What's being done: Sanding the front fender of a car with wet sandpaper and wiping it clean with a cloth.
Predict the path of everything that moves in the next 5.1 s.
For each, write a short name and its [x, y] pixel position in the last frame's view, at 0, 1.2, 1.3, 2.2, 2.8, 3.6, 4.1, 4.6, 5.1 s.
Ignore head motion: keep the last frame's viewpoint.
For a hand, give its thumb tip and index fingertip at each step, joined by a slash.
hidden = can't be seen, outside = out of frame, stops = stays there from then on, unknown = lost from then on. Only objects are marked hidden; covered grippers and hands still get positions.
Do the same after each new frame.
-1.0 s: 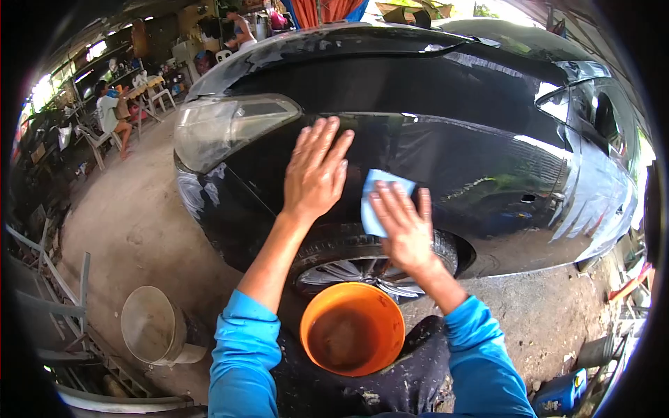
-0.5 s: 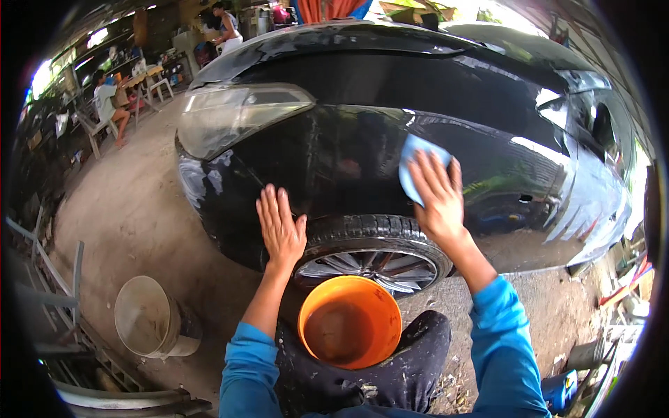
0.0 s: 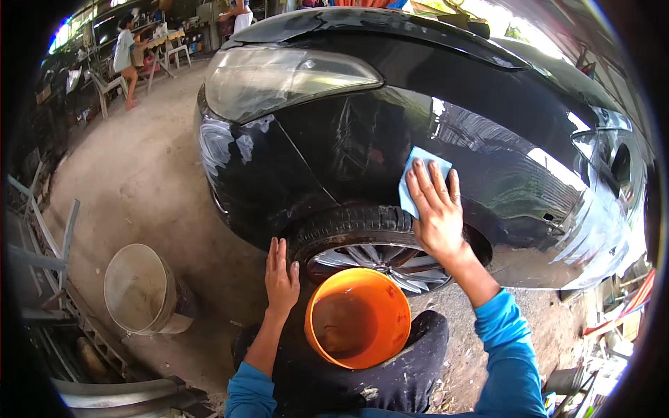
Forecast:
light blue sandpaper sheet: [424, 182] [373, 192] [472, 221] [550, 203] [532, 223] [543, 192] [574, 185] [545, 164] [575, 172]
left hand: [300, 260]/[287, 235] [278, 272]/[279, 260] [247, 283]/[246, 272] [292, 248]/[261, 208] [403, 146]/[401, 109] [401, 146]/[394, 109] [417, 152]/[412, 114] unknown
right hand: [417, 209]/[410, 170] [384, 218]/[371, 189] [463, 236]/[468, 210] [530, 203]/[550, 199] [517, 219]/[538, 208] [522, 197]/[546, 182] [561, 182]/[577, 175] [528, 172]/[545, 154] [565, 179]/[577, 164]

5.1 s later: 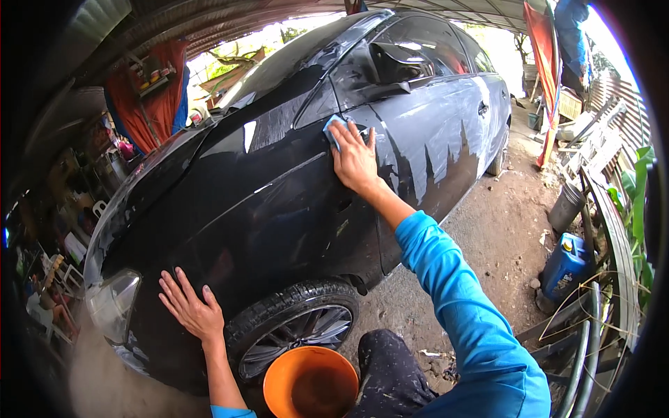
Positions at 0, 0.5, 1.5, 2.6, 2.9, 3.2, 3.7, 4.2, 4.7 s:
light blue sandpaper sheet: [338, 133] [339, 131] [315, 194] [345, 307] [288, 273] [267, 263] [236, 247] [209, 232] [172, 258]
left hand: [201, 285]/[176, 269] [201, 285]/[174, 268] [237, 245]/[215, 212] [319, 298]/[340, 291] [285, 272]/[281, 269] [205, 255]/[181, 272] [179, 265]/[162, 284] [229, 216]/[202, 229] [193, 233]/[166, 250]
right hand: [334, 149]/[332, 126] [335, 147]/[335, 124] [300, 212]/[304, 186] [346, 291]/[344, 294] [362, 232]/[356, 227] [325, 224]/[319, 231] [399, 193]/[390, 196] [354, 181]/[346, 180] [323, 196]/[315, 199]

